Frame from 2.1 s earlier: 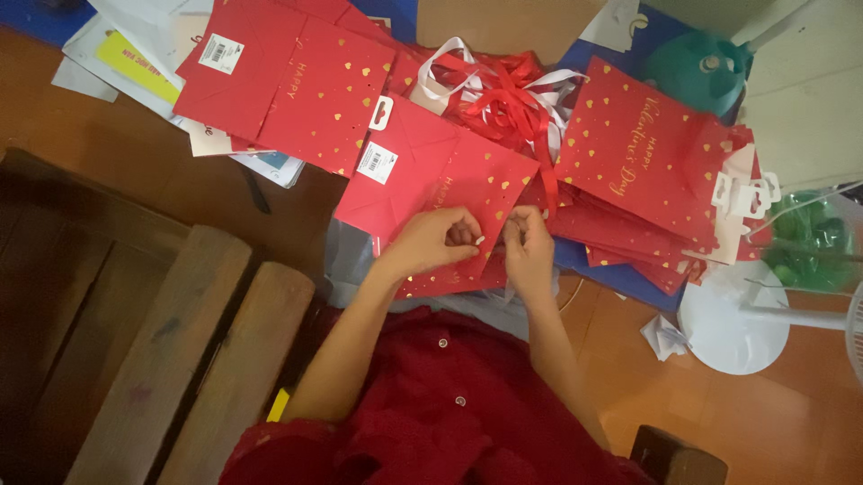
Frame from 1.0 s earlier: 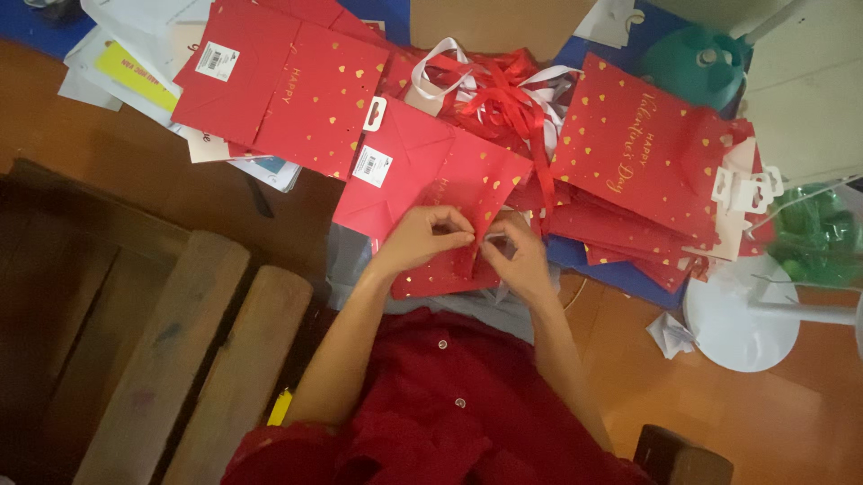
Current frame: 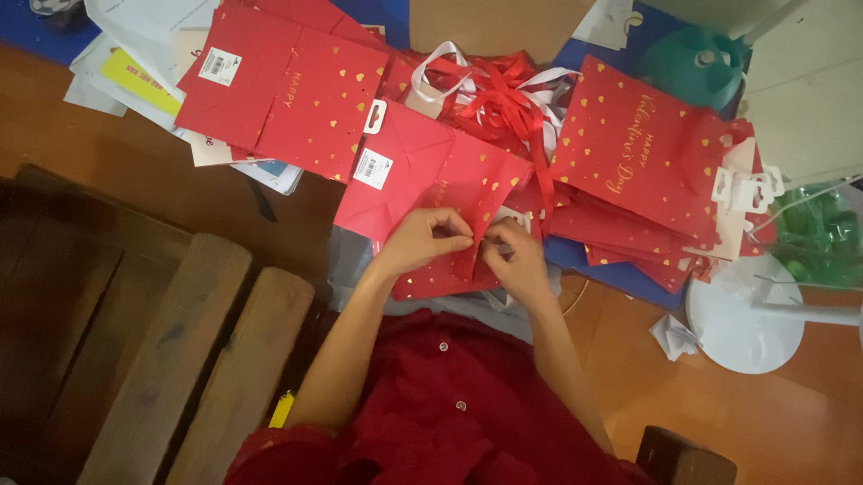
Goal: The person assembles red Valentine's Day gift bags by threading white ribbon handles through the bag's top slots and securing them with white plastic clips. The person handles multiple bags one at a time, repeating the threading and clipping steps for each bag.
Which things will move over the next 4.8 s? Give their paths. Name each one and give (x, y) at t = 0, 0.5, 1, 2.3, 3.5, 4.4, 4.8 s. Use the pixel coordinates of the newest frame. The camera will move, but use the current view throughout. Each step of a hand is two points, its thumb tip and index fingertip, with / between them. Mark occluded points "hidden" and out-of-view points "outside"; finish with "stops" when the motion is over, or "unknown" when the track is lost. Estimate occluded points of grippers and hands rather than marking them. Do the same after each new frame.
red Valentine's gift bag: (431, 197) (431, 196) (425, 193) (438, 207) (459, 59) (392, 131) (376, 134)
white ribbon handle: hidden hidden (517, 173) (462, 153) (417, 68) (302, 58) (299, 55)
left hand: (466, 242)/(465, 240) (478, 250)/(468, 222) (473, 236)/(471, 219) (482, 243)/(482, 187) (465, 207)/(473, 199) (436, 208)/(433, 196) (416, 196)/(418, 185)
right hand: (486, 247)/(483, 237) (490, 240)/(487, 235) (580, 138)/(580, 131) (511, 207)/(518, 173) (499, 111)/(493, 72) (420, 170)/(428, 134) (423, 168)/(446, 124)

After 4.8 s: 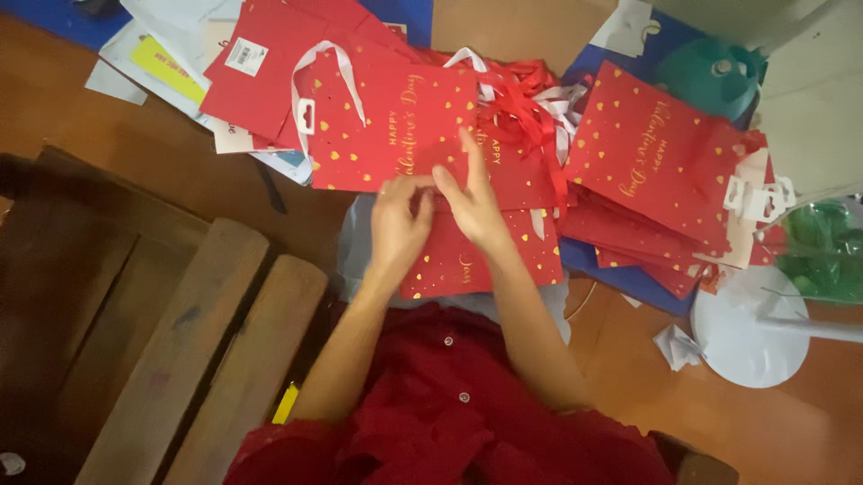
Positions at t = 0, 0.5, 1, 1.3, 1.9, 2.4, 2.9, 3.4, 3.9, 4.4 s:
red Valentine's gift bag: (394, 129) (372, 116) (328, 91) stops
red Valentine's gift bag: (479, 249) (479, 249) (479, 249) (479, 249) (467, 233) (460, 224) (452, 226) (448, 230) (438, 232) (432, 236)
white ribbon handle: (324, 50) (306, 30) (401, 73) (441, 87) (473, 113) stops
white ribbon handle: (538, 224) (538, 224) (538, 224) (538, 224) (536, 232) (534, 239) (517, 245) (498, 243) (474, 234) (465, 238)
left hand: (428, 194)/(431, 183) (404, 99)/(375, 73) (457, 169)/(435, 127) (473, 169)/(459, 124) (489, 205)/(498, 168) (454, 297)/(462, 274) (517, 248)/(503, 248) (486, 265)/(473, 266) (481, 245)/(479, 224) (461, 215)/(459, 214)
right hand: (437, 166)/(461, 124) (416, 198)/(426, 159) (393, 189)/(401, 168) (473, 164)/(467, 138) (532, 215)/(538, 192) (565, 238)/(559, 206) (540, 264)/(552, 227) (512, 259)/(524, 223) (491, 252)/(504, 241) (501, 252)/(504, 251)

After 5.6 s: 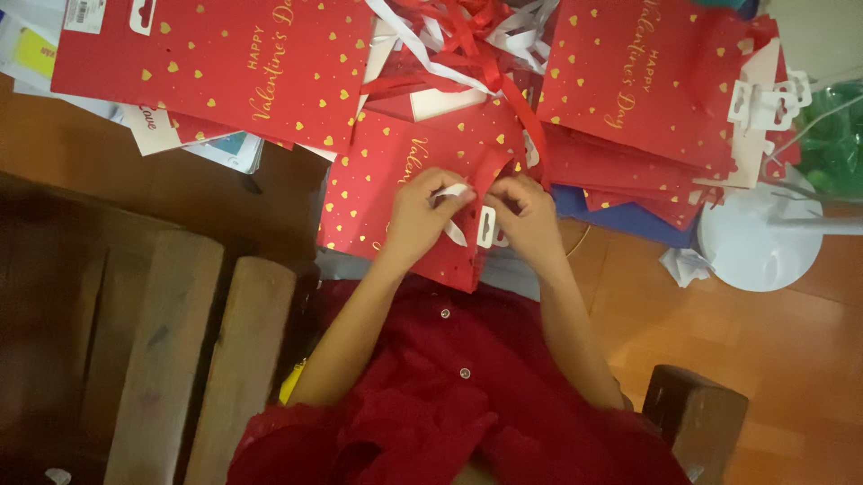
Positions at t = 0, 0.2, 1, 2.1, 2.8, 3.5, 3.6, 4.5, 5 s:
white ribbon handle: (454, 199) (439, 189) (445, 197) (426, 196) (421, 169) (420, 170) (420, 170) (420, 168) (422, 179)
left hand: (472, 198)/(467, 189) (448, 173)/(444, 177) (460, 186)/(456, 186) (425, 177)/(423, 162) (484, 222)/(471, 216) (477, 223)/(457, 217) (475, 223)/(456, 217) (472, 218)/(452, 216) (473, 217)/(455, 216)
right hand: (486, 198)/(490, 196) (485, 196)/(484, 189) (490, 200)/(494, 191) (486, 198)/(493, 182) (491, 228)/(498, 208) (474, 230)/(484, 205) (473, 225)/(484, 206) (491, 214)/(499, 212) (482, 220)/(487, 215)

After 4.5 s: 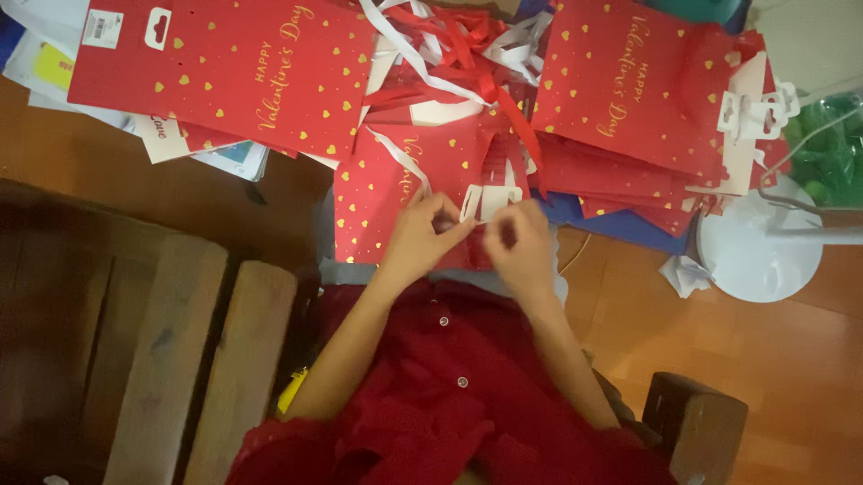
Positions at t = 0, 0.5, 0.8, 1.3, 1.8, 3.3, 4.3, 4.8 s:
red Valentine's gift bag: (415, 195) (416, 195) (415, 196) (416, 194) (417, 192) (436, 186) (443, 162) (419, 187)
white ribbon handle: (421, 178) (422, 188) (453, 209) (488, 218) (493, 221) (498, 109) (500, 134) (501, 149)
white ribbon handle: hidden hidden hidden hidden hidden hidden (539, 169) (487, 188)
left hand: (471, 226)/(452, 225) (472, 225)/(454, 224) (473, 224)/(456, 223) (476, 222)/(460, 221) (479, 219)/(463, 217) (508, 239)/(484, 202) (466, 237)/(461, 233) (479, 195)/(475, 176)
right hand: (490, 223)/(498, 220) (481, 228)/(487, 223) (486, 233)/(492, 214) (493, 224)/(501, 212) (489, 229)/(495, 214) (546, 54)/(540, 32) (560, 178)/(557, 152) (510, 205)/(511, 176)

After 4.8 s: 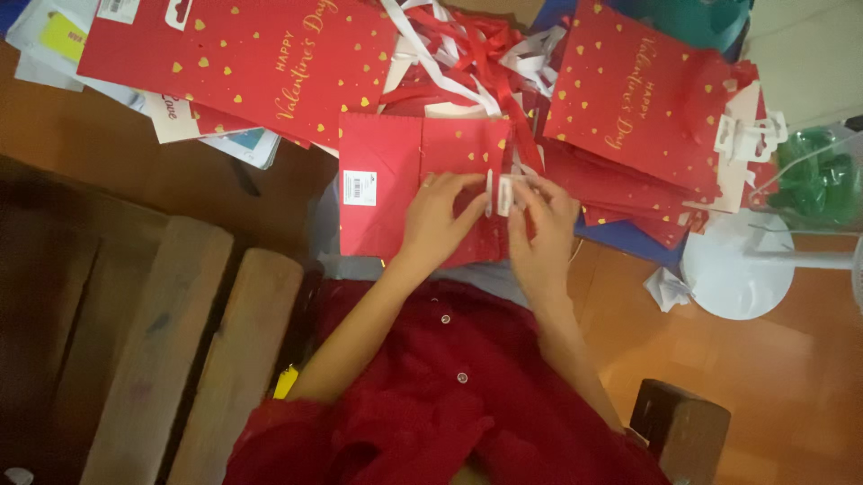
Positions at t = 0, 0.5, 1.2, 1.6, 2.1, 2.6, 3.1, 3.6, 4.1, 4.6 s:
white ribbon handle: (489, 193) (481, 194) (473, 205) (457, 216) (460, 214) (452, 207) (452, 209) (449, 207) (450, 206) (440, 188)
left hand: (481, 199)/(478, 180) (475, 192)/(476, 183) (467, 201)/(465, 195) (446, 209)/(443, 206) (470, 220)/(461, 206) (453, 187)/(450, 184) (448, 184)/(447, 183) (461, 196)/(459, 194) stops
right hand: (511, 210)/(515, 182) (486, 196)/(491, 161) (481, 196)/(488, 189) (473, 214)/(475, 224) (489, 202)/(492, 209) (489, 200)/(490, 204) stops

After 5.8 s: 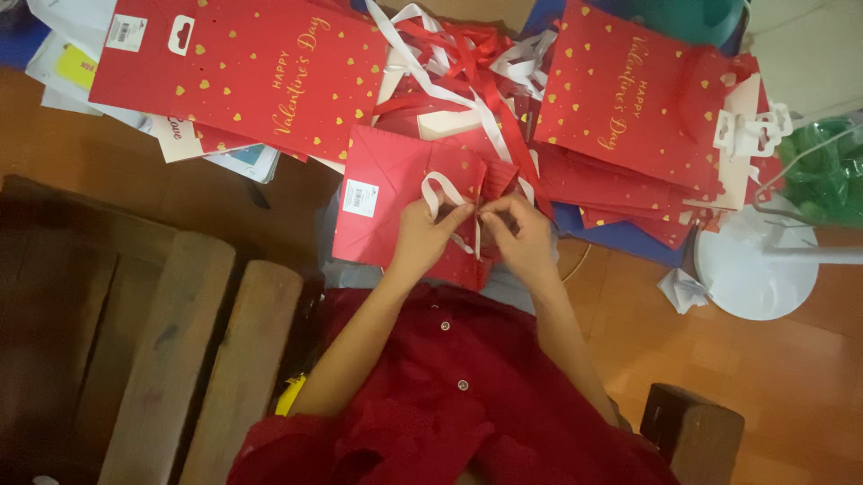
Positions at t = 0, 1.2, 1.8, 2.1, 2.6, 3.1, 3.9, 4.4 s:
white ribbon handle: (434, 193) (404, 190) (398, 215) (391, 217) (389, 222) (393, 226) (464, 250) (488, 222)
left hand: (468, 208)/(469, 206) (437, 179)/(446, 177) (492, 261)/(481, 233) (481, 235)/(468, 231) (474, 231)/(462, 229) (482, 237)/(467, 233) (474, 234)/(464, 231) (472, 229)/(461, 228)
right hand: (488, 216)/(488, 213) (495, 208)/(494, 199) (510, 204)/(507, 191) (524, 214)/(512, 196) (487, 243)/(486, 223) (495, 236)/(496, 230) (505, 224)/(510, 213) (497, 216)/(500, 212)

